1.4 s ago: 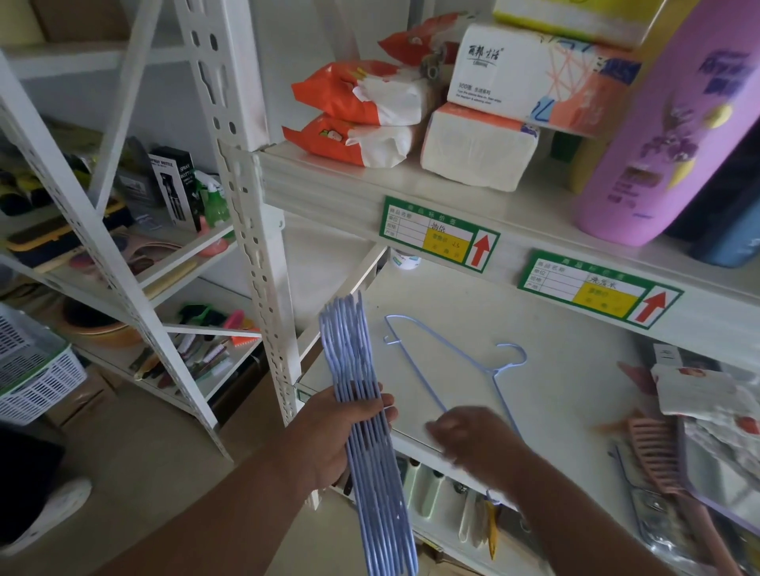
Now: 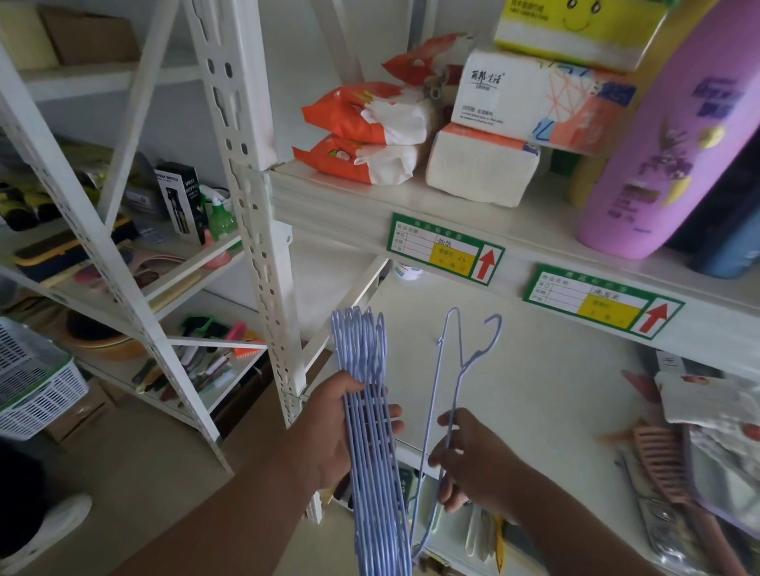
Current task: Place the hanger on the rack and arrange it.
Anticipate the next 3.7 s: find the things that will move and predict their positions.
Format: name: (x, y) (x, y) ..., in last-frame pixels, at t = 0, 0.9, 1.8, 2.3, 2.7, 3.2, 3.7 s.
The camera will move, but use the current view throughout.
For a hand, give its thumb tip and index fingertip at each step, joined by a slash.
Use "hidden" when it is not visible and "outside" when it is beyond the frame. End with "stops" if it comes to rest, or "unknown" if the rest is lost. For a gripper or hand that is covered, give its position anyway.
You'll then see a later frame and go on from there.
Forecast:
bundle of light blue hangers: (373, 445) (384, 441) (422, 426) (492, 448) (489, 442) (473, 424) (469, 426)
single light blue hanger: (445, 422) (405, 432) hidden hidden hidden hidden hidden
left hand: (367, 387)/(388, 396) (391, 402)/(408, 402) (358, 360)/(362, 364) (434, 364)/(441, 363) (425, 367)/(426, 368) (410, 364)/(412, 367) (365, 370)/(366, 369)
right hand: (443, 453)/(438, 427) (408, 441)/(405, 445) (425, 487)/(421, 481) (520, 513)/(509, 504) (530, 468)/(546, 446) (551, 438)/(557, 433) (564, 443)/(557, 438)

